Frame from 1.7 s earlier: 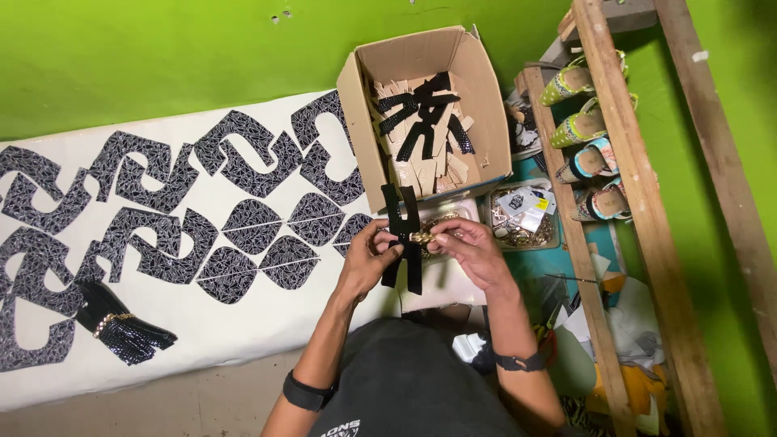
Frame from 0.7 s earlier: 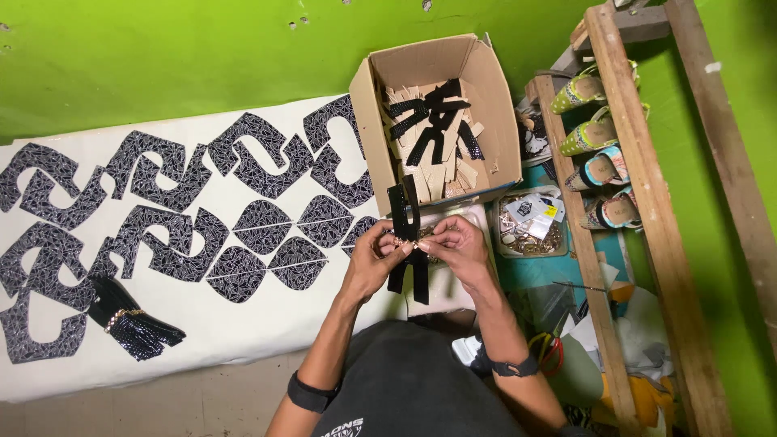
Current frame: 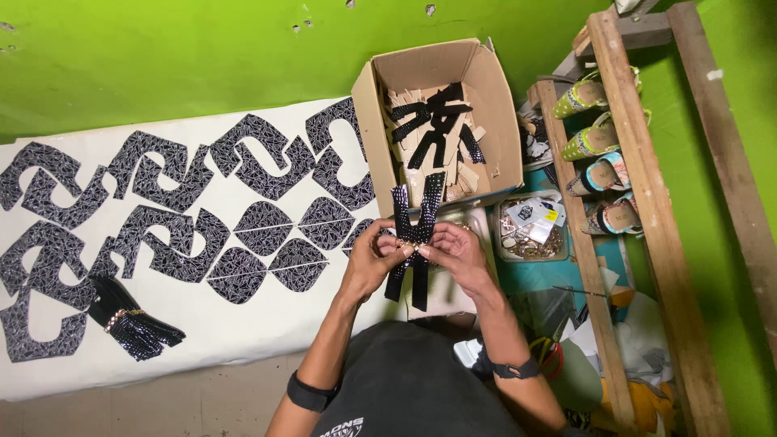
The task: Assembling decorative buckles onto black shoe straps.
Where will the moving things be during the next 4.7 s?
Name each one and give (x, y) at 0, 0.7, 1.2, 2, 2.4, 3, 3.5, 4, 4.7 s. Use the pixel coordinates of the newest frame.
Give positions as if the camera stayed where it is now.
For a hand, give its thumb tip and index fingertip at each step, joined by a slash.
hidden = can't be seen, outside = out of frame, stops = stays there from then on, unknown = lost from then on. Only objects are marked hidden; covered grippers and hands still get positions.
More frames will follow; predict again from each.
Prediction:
black H-shaped shoe strap: (412, 246) (415, 247) (391, 248) (224, 386) outside (87, 404) (82, 342) (94, 335) (91, 335)
gold chain buckle: (410, 248) (412, 246) (389, 249) (225, 387) outside (87, 403) (82, 342) (95, 336) (91, 335)
left hand: (409, 250)/(402, 229) (409, 247)/(406, 235) (387, 250)/(383, 245) (211, 402)/(205, 391) outside (84, 413)/(77, 407) (79, 349)/(74, 345) (95, 341)/(91, 338) (101, 339)/(98, 340)
right hand: (422, 252)/(424, 234) (422, 248)/(422, 232) (397, 252)/(399, 229) (240, 375)/(236, 363) outside (94, 397)/(89, 381) (88, 337)/(85, 320) (98, 335)/(94, 314) (84, 337)/(77, 317)

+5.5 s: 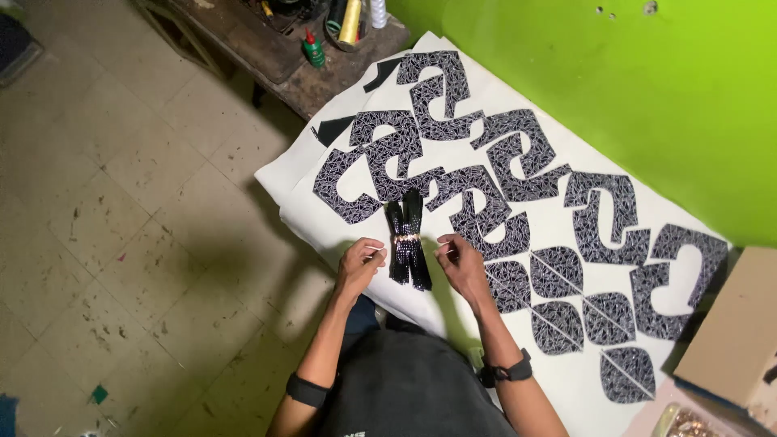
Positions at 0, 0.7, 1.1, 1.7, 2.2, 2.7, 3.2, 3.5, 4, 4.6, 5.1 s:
left hand: (384, 253)/(382, 248) (400, 345)/(400, 338) outside/(462, 434) outside outside outside outside outside/(771, 391) outside outside outside
right hand: (437, 251)/(441, 241) (450, 380)/(458, 369) outside outside outside outside (741, 367)/(741, 356) (764, 371)/(764, 365) outside outside outside

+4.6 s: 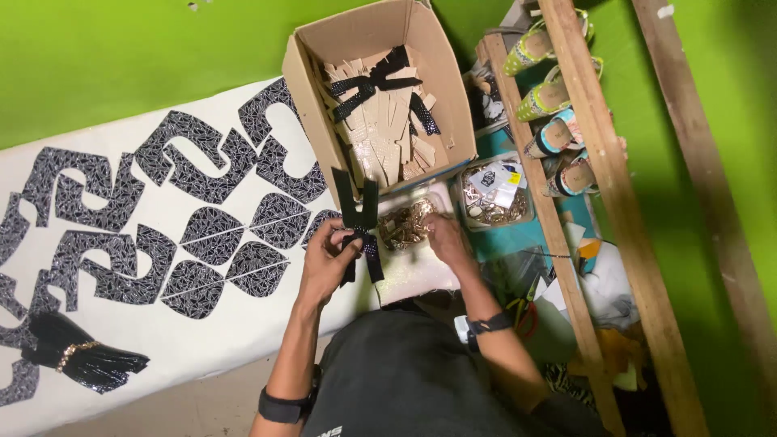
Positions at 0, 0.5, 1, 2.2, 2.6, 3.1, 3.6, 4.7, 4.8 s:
black H-shaped shoe strap: (359, 229) (362, 240) (373, 234) (378, 228) (375, 229) (375, 231) (385, 233) (379, 226) (379, 227)
left hand: (360, 243)/(353, 227) (362, 255)/(360, 233) (374, 245)/(371, 227) (377, 238)/(376, 221) (373, 240)/(373, 225) (374, 241)/(373, 225) (383, 243)/(366, 210) stops
right hand: (429, 232)/(424, 221) (424, 232)/(424, 226) (436, 222)/(438, 208) (430, 223)/(426, 215) (426, 233)/(423, 219) (423, 225)/(423, 216) (422, 225)/(431, 221) stops

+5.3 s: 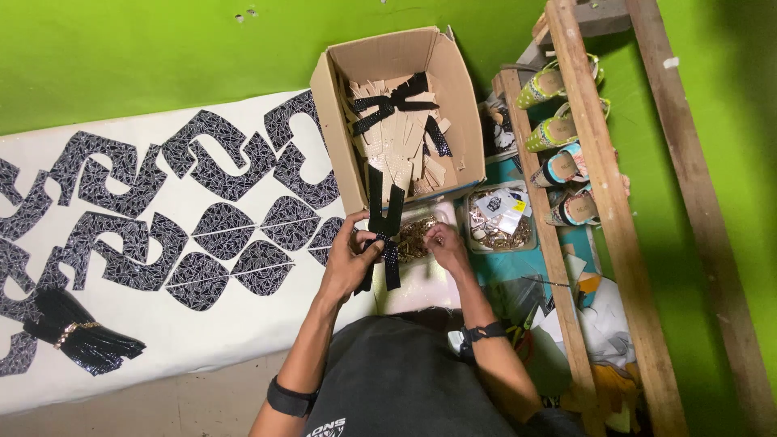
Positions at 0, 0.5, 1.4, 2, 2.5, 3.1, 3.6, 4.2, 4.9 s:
black H-shaped shoe strap: (382, 235) (380, 231) (388, 233) (389, 237) (388, 236) (370, 231) (328, 241) (228, 375) outside
gold chain buckle: (427, 239) (412, 228) (387, 236) (390, 238) (386, 239) (368, 234) (313, 288) (233, 366) outside
left hand: (381, 245)/(374, 216) (379, 242)/(372, 212) (387, 247)/(377, 211) (387, 241)/(382, 218) (386, 241)/(380, 224) (370, 236)/(364, 229) (322, 264)/(317, 221) (243, 371)/(237, 358) outside
right hand: (427, 240)/(429, 236) (432, 233)/(428, 222) (408, 237)/(417, 220) (405, 241)/(414, 224) (398, 240)/(396, 232) (380, 233)/(382, 217) (343, 250)/(330, 221) (235, 371)/(202, 356) outside

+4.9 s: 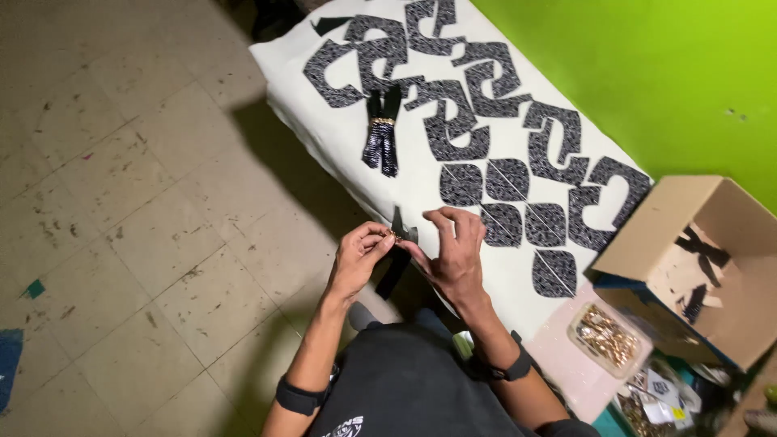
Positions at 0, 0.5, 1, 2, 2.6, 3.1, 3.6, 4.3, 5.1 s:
black H-shaped shoe strap: (399, 240) (363, 189) (351, 126) (354, 118) (348, 106) (348, 107) (357, 108) stops
gold chain buckle: (396, 235) (356, 189) (349, 128) (354, 118) (348, 106) (348, 107) (358, 107) stops
left hand: (391, 239)/(391, 236) (348, 184)/(348, 181) (344, 110)/(342, 108) (338, 97)/(337, 94) (337, 88)/(333, 84) (336, 89)/(331, 83) (330, 68)/(328, 66) (414, 223)/(417, 220) (569, 350)/(571, 350)
right hand: (404, 243)/(429, 214) (363, 178)/(365, 173) (354, 112)/(359, 105) (358, 99)/(359, 94) (350, 81)/(356, 79) (350, 82)/(358, 79) (372, 68)/(379, 69) (437, 230)/(443, 229) (570, 383)/(575, 382)

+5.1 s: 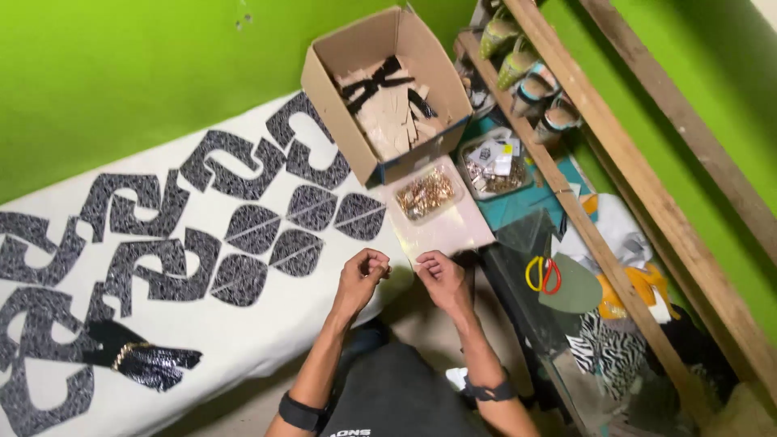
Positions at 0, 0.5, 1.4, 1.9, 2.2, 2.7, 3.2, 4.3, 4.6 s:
black H-shaped shoe strap: (375, 81) (375, 81) (372, 81) (384, 77) (395, 71) (364, 189) (360, 217) (383, 197) (391, 192)
left hand: (384, 263)/(387, 260) (365, 180)/(368, 176) (368, 113)/(369, 113) (365, 116)/(364, 114) (366, 100)/(357, 97) (362, 178)/(355, 176) (365, 206)/(363, 195) (390, 182)/(382, 171) (398, 179)/(388, 169)
right hand: (419, 265)/(421, 258) (402, 169)/(404, 163) (369, 91)/(347, 76) (370, 67)/(368, 67) (396, 40)/(392, 31) (379, 159)/(378, 148) (402, 223)/(401, 214) (445, 168)/(437, 162) (439, 158)/(437, 146)

